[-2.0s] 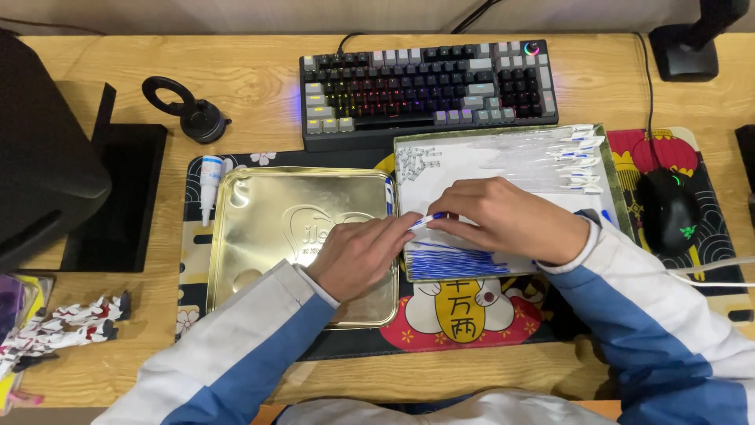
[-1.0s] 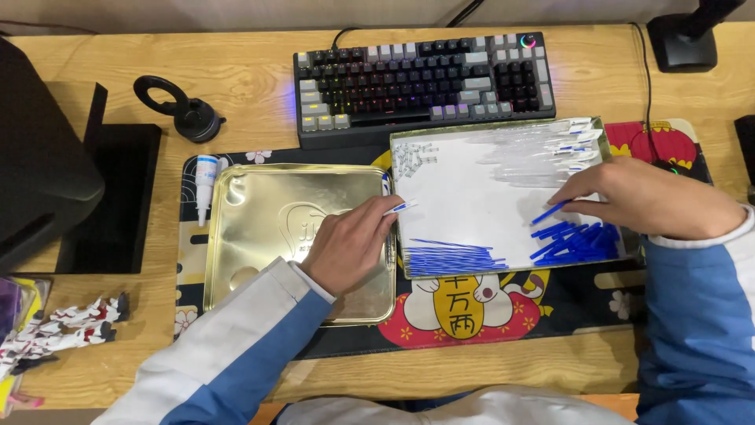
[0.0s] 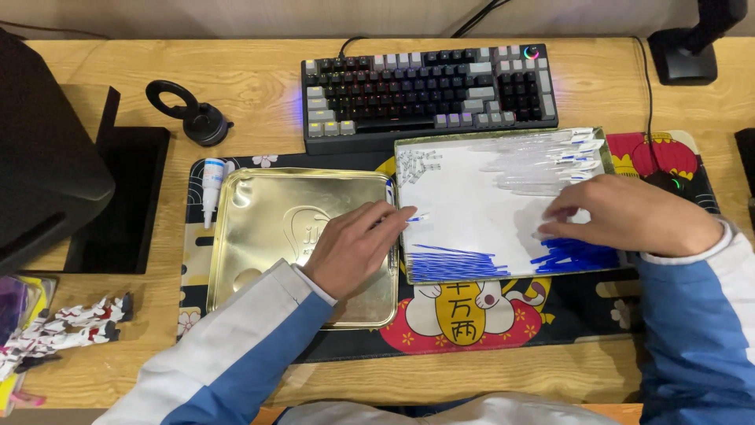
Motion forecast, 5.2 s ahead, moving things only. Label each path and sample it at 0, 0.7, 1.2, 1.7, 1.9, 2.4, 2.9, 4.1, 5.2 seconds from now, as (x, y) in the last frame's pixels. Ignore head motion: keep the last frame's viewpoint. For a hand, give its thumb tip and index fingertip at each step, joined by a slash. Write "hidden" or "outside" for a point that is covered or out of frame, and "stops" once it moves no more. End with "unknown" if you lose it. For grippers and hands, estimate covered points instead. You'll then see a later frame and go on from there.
clear pen barrel with white clip: (414, 218) (439, 205) (413, 175) (430, 190) (437, 196) (456, 211) (528, 134) (546, 142) hidden
thin blue pen refill: hidden (456, 212) (449, 183) (439, 235) (439, 244) hidden hidden hidden hidden
left hand: (400, 228)/(410, 210) (415, 199)/(429, 203) (380, 184)/(403, 173) (372, 171)/(392, 154) (373, 179)/(399, 158) (436, 217)/(456, 191) (437, 240)/(449, 236) (462, 283)/(431, 268) (417, 254)/(425, 254)
right hand: (541, 236)/(548, 222) (462, 219)/(454, 217) (476, 192)/(472, 186) (460, 236)/(452, 232) (463, 250)/(454, 244) (462, 214)/(454, 209) (536, 142)/(542, 130) (561, 150)/(572, 133) (470, 250)/(478, 247)

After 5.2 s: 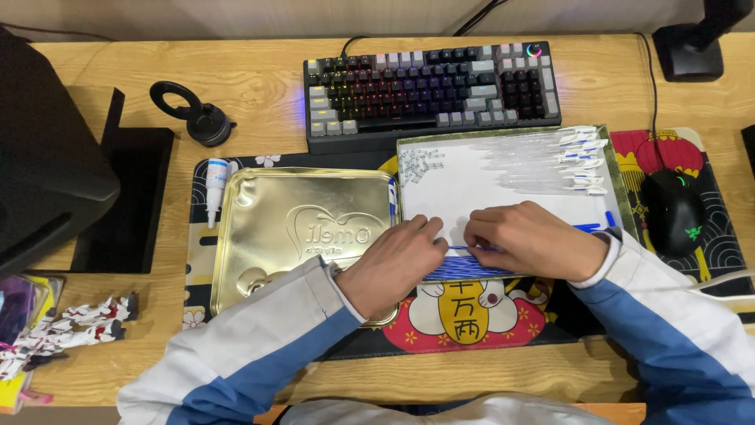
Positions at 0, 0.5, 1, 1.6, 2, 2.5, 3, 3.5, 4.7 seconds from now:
left hand: (420, 256)/(428, 256) (443, 246)/(446, 246) (433, 251)/(436, 254) (436, 260)/(432, 262) (438, 258)/(436, 261) (410, 202)/(412, 208) (377, 210)/(383, 203) (378, 213)/(390, 195) (379, 215)/(390, 194)
right hand: (473, 252)/(481, 249) (480, 243)/(480, 237) (472, 255)/(464, 243) (469, 266)/(478, 262) (461, 268)/(459, 263) (449, 269)/(441, 259) (452, 280)/(446, 268) (455, 290)/(444, 271) (477, 192)/(477, 211)

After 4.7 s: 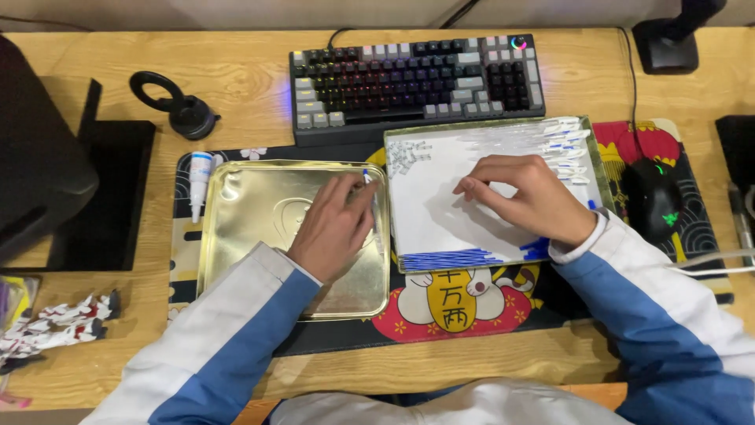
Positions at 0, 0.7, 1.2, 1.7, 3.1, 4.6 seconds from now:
clear pen barrel with white clip: (370, 192) (345, 184) (383, 196) (392, 200) (401, 217) (400, 222)
short blue pen tube: hidden (351, 168) (390, 187) (399, 192) (418, 204) (548, 227)
left hand: (367, 207)/(378, 186) (345, 193)/(345, 168) (382, 210)/(388, 183) (380, 221)/(394, 185) (393, 239)/(412, 199) (391, 236)/(400, 220)
right hand: (463, 182)/(463, 201) (440, 228)/(437, 237) (393, 271)/(404, 272) (395, 266)/(407, 273) (416, 209)/(437, 235) (556, 236)/(539, 227)

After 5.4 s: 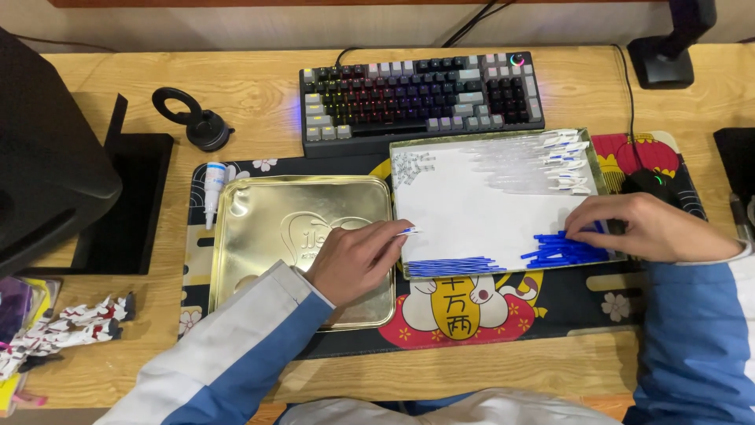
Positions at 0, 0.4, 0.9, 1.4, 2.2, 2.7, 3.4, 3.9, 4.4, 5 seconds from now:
clear pen barrel with white clip: (408, 231) (409, 235) hidden hidden (431, 199) (518, 151) (551, 156) hidden hidden hidden
thin blue pen refill: hidden hidden hidden (441, 200) (444, 253) hidden hidden hidden hidden hidden
left hand: (401, 242)/(409, 226) (402, 244)/(411, 229) (425, 240)/(434, 240) (394, 190)/(410, 185) (419, 201)/(438, 156) (447, 257)/(467, 224) (456, 275)/(440, 271) (464, 417)/(520, 413) outside (397, 236)/(412, 220)
right hand: (582, 248)/(564, 237) (570, 238)/(554, 223) (466, 256)/(447, 218) (454, 208)/(441, 197) (453, 211)/(444, 201) (535, 162)/(532, 149) (570, 163)/(567, 151) (532, 168)/(527, 160) (497, 198)/(489, 186) (497, 176)/(522, 175)

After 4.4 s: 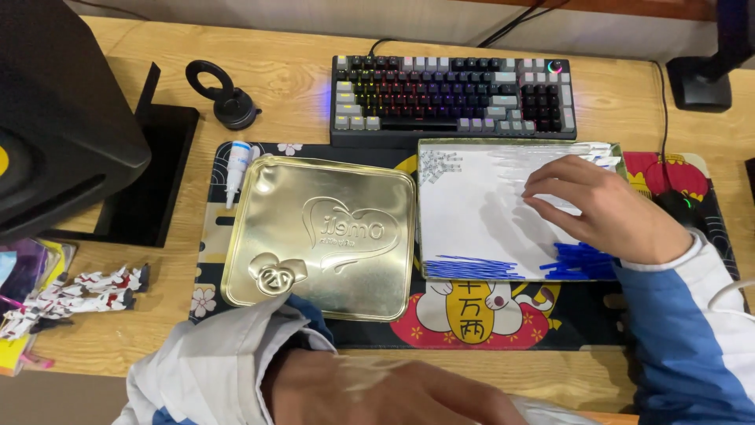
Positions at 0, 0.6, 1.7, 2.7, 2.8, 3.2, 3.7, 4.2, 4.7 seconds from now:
left hand: outside (426, 237)/(443, 223) (388, 205)/(406, 195) (374, 220)/(381, 244) (377, 221)/(379, 246) (383, 209)/(392, 236) (387, 204)/(418, 158) (393, 209)/(409, 181) (388, 185)/(375, 141)
right hand: (531, 209)/(524, 196) (529, 185)/(555, 187) (558, 191)/(535, 189) (559, 183)/(555, 212) (563, 179)/(558, 209) (559, 185)/(546, 205) (532, 172)/(526, 156) (549, 182)/(540, 211) (556, 155)/(557, 150)

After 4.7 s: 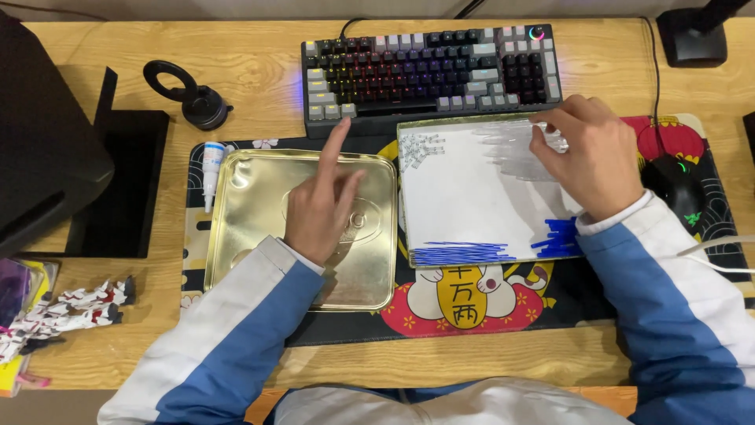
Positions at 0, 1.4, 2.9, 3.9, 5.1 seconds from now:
clear pen barrel with white clip: hidden (511, 134) (401, 171) (406, 170) (412, 174)
left hand: (362, 173)/(342, 128) (356, 187)/(373, 167) (382, 191)/(389, 175) (381, 190)/(387, 176) (384, 197)/(391, 184)
right hand: (537, 127)/(539, 121) (518, 146)/(524, 129) (429, 204)/(415, 195) (444, 194)/(427, 183) (451, 170)/(446, 160)

